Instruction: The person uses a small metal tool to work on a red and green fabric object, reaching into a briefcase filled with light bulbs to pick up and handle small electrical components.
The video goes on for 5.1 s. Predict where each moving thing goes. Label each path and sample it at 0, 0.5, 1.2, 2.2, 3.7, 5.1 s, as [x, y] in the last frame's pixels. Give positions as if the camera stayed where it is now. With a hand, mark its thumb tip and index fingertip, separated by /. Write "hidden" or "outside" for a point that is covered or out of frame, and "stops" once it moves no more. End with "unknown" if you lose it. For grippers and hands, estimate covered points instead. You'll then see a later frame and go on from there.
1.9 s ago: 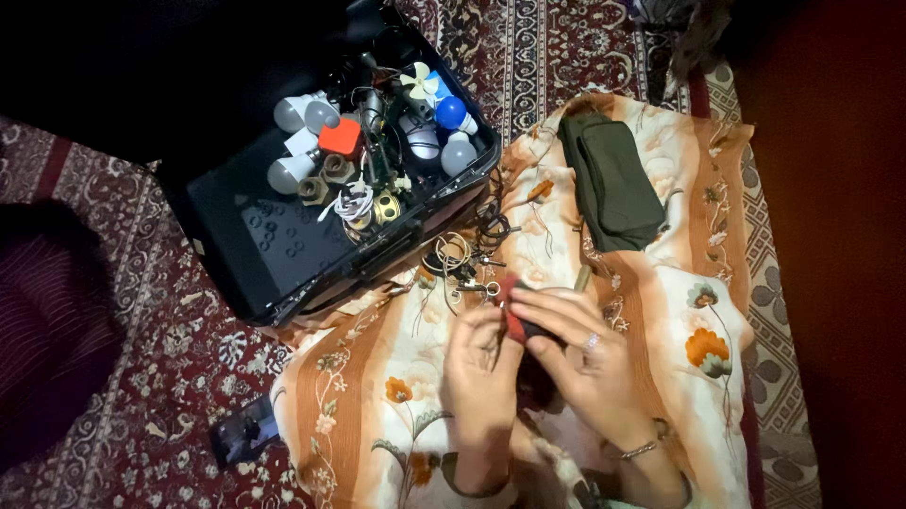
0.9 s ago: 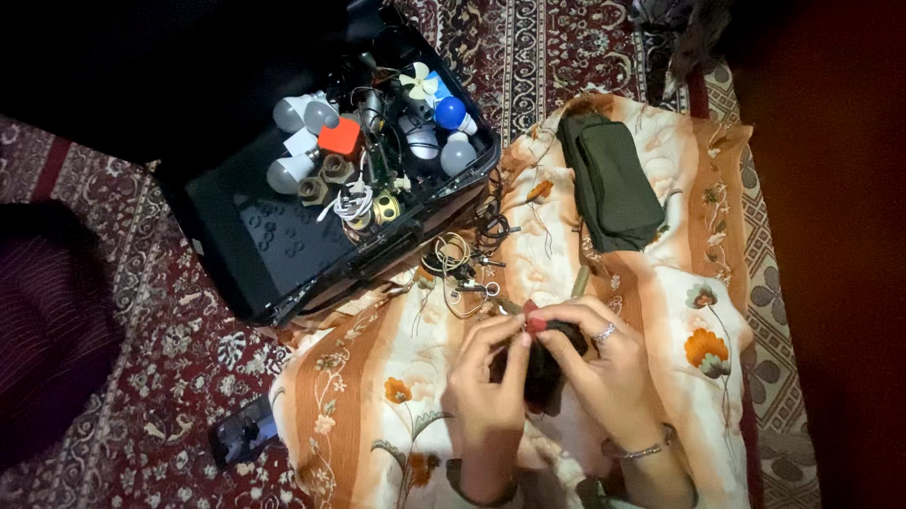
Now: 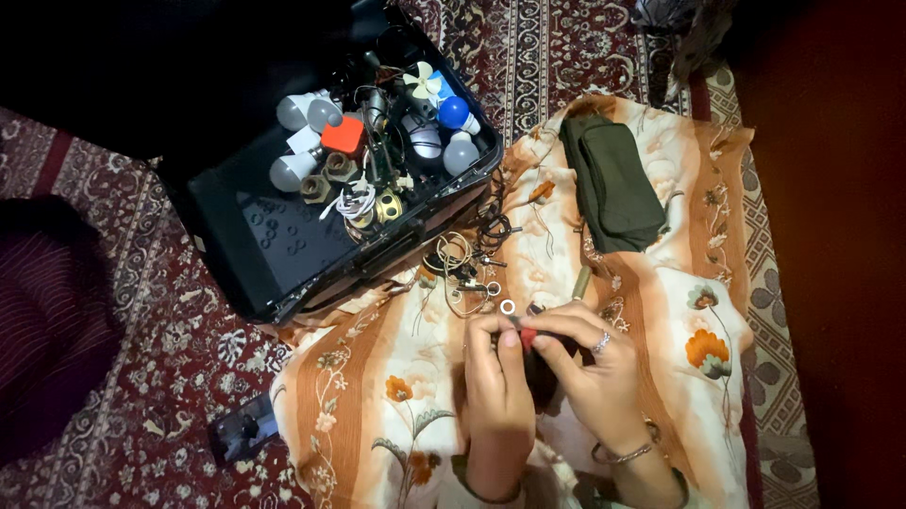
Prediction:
red and green cloth: [541, 356] [551, 337] [506, 353] [499, 362] [514, 343] [515, 358]
small dark metal tool bit: [512, 325] [527, 321] [394, 202] [358, 186] hidden hidden
small metal tool with silver tip: hidden hidden hidden hidden [498, 259] [495, 331]
left hand: [507, 332]/[516, 329] [513, 330]/[515, 322] [405, 211]/[394, 212] [368, 188]/[355, 175] [494, 270]/[490, 265] [497, 335]/[497, 322]
right hand: [536, 337]/[529, 320] [569, 307]/[560, 294] [530, 313]/[526, 306] [500, 327]/[496, 322] [533, 315]/[530, 295] [520, 337]/[525, 326]

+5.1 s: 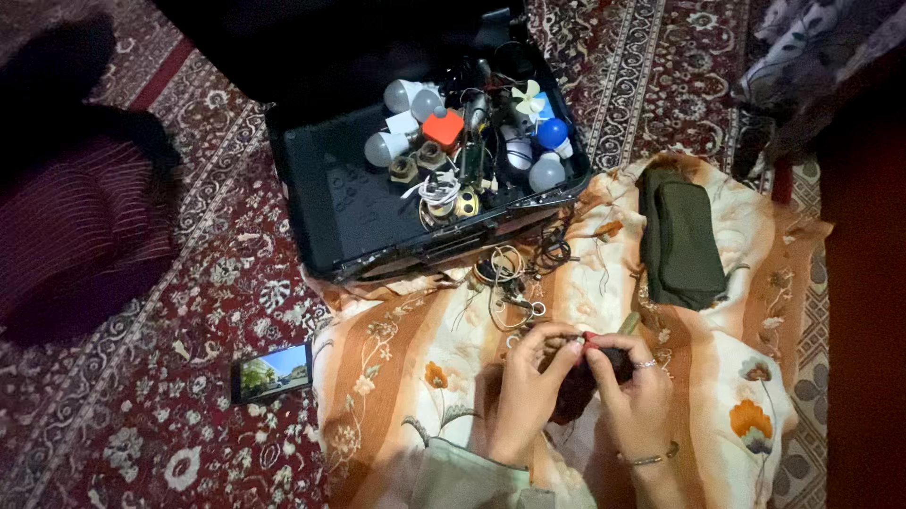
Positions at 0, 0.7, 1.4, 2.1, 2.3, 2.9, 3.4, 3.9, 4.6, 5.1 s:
red and green cloth: [583, 372] [576, 371] [588, 365] [592, 366] [591, 367] [572, 352] [551, 347] [563, 358] [570, 364] [550, 364]
small metal tool with silver tip: [573, 341] [565, 338] [574, 343] [576, 347] [571, 334] hidden hidden [544, 333] [559, 340] [528, 329]
left hand: [576, 345]/[577, 332] [566, 343]/[578, 348] [579, 351]/[578, 336] [578, 354]/[579, 336] [559, 345]/[560, 329] [576, 355]/[572, 331] [540, 343]/[537, 322] [549, 340]/[553, 328] [564, 351]/[565, 337] [534, 338]/[535, 327]
right hand: [595, 353]/[599, 345] [585, 358]/[594, 344] [595, 348]/[596, 341] [610, 347]/[606, 344] [625, 339]/[619, 337] [598, 337]/[588, 316] [554, 362]/[558, 347] [568, 350]/[570, 332] [585, 349]/[582, 341] [564, 364]/[560, 345]

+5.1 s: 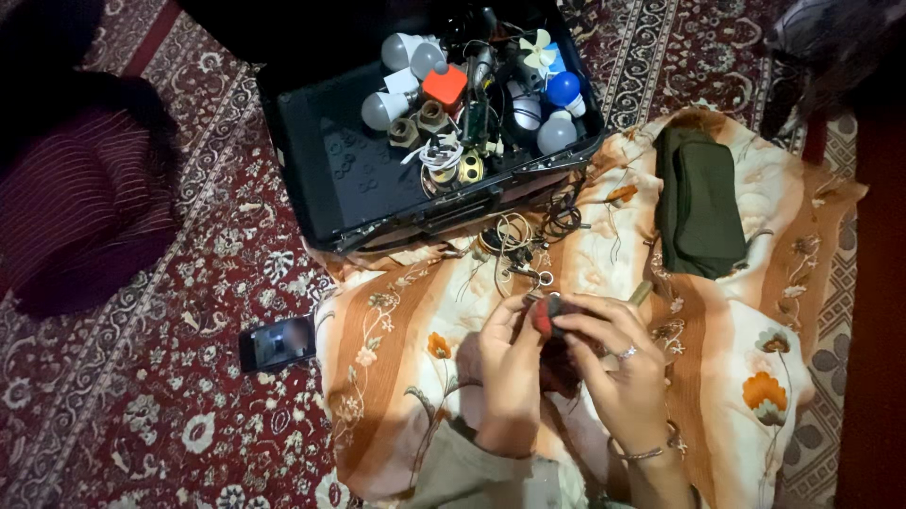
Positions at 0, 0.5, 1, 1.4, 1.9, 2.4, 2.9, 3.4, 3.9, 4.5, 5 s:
red and green cloth: [553, 336] [571, 341] [575, 344] [564, 339] [583, 332] [578, 333] [567, 343] [586, 339] [569, 355] [572, 345] [581, 344]
small metal tool with silver tip: [531, 300] [561, 311] [537, 299] [554, 312] [538, 303] [550, 309] [545, 307] [552, 311] [560, 316] [552, 314] hidden
left hand: [537, 309]/[539, 298] [569, 322]/[570, 310] [523, 303]/[529, 294] [540, 309]/[546, 298] [527, 307]/[531, 296] [544, 312]/[547, 301] [550, 315]/[553, 305] [570, 322]/[573, 303] [568, 325]/[565, 316] [563, 329]/[558, 315] [566, 336]/[567, 313]
right hand: [568, 336]/[564, 316] [600, 316]/[588, 310] [621, 309]/[611, 305] [571, 330]/[574, 294] [635, 315]/[625, 298] [629, 328]/[609, 308] [581, 332]/[586, 307] [606, 323]/[601, 317] [592, 338]/[589, 322] [581, 338]/[583, 314] [600, 324]/[591, 309]

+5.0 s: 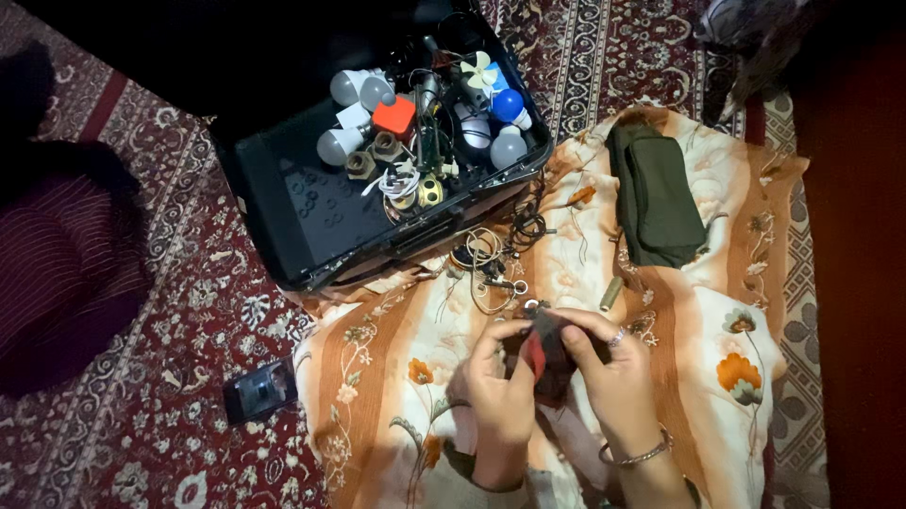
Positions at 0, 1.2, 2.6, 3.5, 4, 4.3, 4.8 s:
red and green cloth: [548, 351] [561, 331] [550, 338] [537, 341] [556, 344] [555, 351] [573, 347]
small metal tool with silver tip: hidden [520, 319] [554, 329] hidden hidden hidden [549, 331]
left hand: [533, 345]/[530, 322] [504, 321]/[512, 317] [551, 343]/[554, 328] [522, 334]/[519, 308] [535, 337]/[528, 316] [529, 332]/[531, 315] [545, 336]/[547, 327]
right hand: [564, 329]/[554, 315] [597, 314]/[608, 291] [562, 336]/[551, 315] [557, 341]/[560, 337] [558, 350]/[561, 331] [552, 350]/[556, 322] [574, 347]/[578, 327]

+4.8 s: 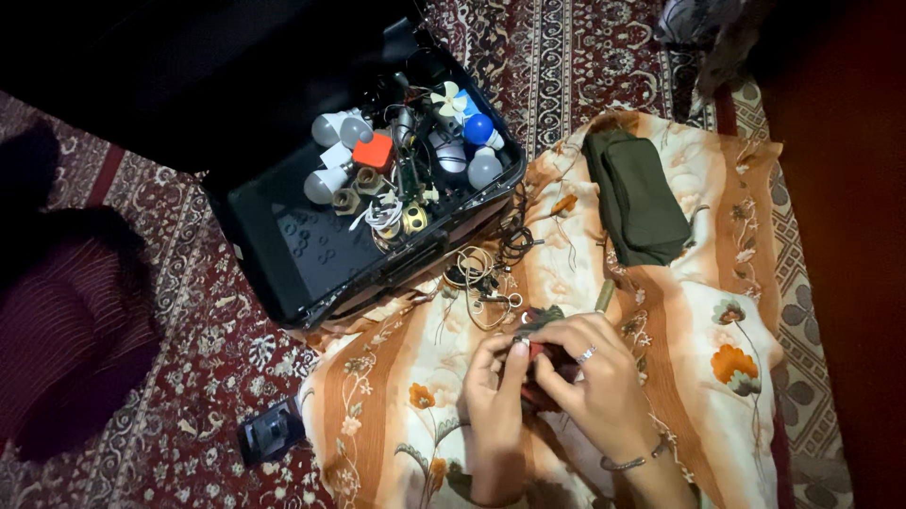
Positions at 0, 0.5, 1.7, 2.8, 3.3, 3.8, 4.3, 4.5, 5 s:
red and green cloth: [539, 356] [545, 366] [537, 362] [549, 353] [551, 357] [559, 352] [539, 361] [540, 355] [550, 357]
small metal tool with silver tip: [522, 342] [527, 347] [485, 342] hidden hidden hidden hidden hidden hidden
left hand: [519, 347]/[520, 339] [522, 350]/[531, 338] [464, 338]/[480, 324] [549, 358]/[541, 340] [535, 362]/[534, 340] [549, 366]/[548, 349] [542, 368]/[536, 356] [548, 371]/[547, 355] [543, 364]/[556, 355]
right hand: [540, 356]/[542, 336] [543, 361]/[544, 347] [543, 371]/[546, 354] [557, 347]/[550, 338] [540, 357]/[542, 333] [570, 345]/[571, 345] [534, 361]/[531, 343] [555, 348]/[542, 339] [578, 340]/[562, 333]

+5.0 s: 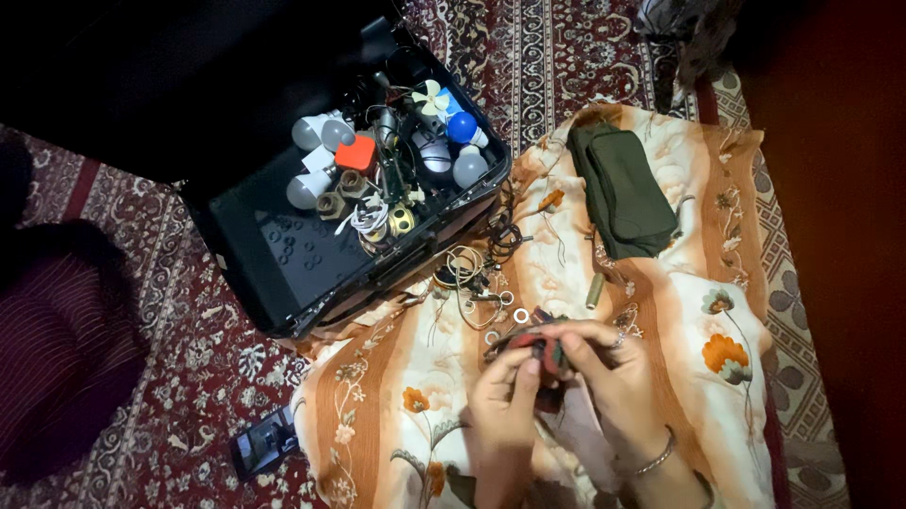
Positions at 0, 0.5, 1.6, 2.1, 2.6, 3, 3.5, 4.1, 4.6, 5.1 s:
red and green cloth: [541, 356] [535, 344] [518, 355] [531, 356] [534, 353] [534, 352] [547, 360] [540, 364] [521, 360] [516, 362]
small metal tool with silver tip: hidden hidden hidden [507, 337] [511, 343] [513, 345] [528, 347] [520, 348] [479, 328] [493, 333]
left hand: [534, 364]/[546, 354] [547, 359]/[546, 353] [491, 347]/[491, 332] [504, 345]/[507, 327] [509, 351]/[513, 326] [511, 348]/[521, 336] [532, 357]/[534, 340] [517, 354]/[521, 339] [461, 347]/[465, 327] [478, 341]/[489, 323]
right hand: [568, 338]/[551, 332] [558, 341]/[549, 331] [520, 362]/[508, 331] [527, 353]/[528, 330] [528, 359]/[537, 347] [528, 362]/[534, 349] [548, 347]/[550, 345] [546, 336]/[542, 344] [555, 321]/[550, 326] [532, 328]/[526, 335]

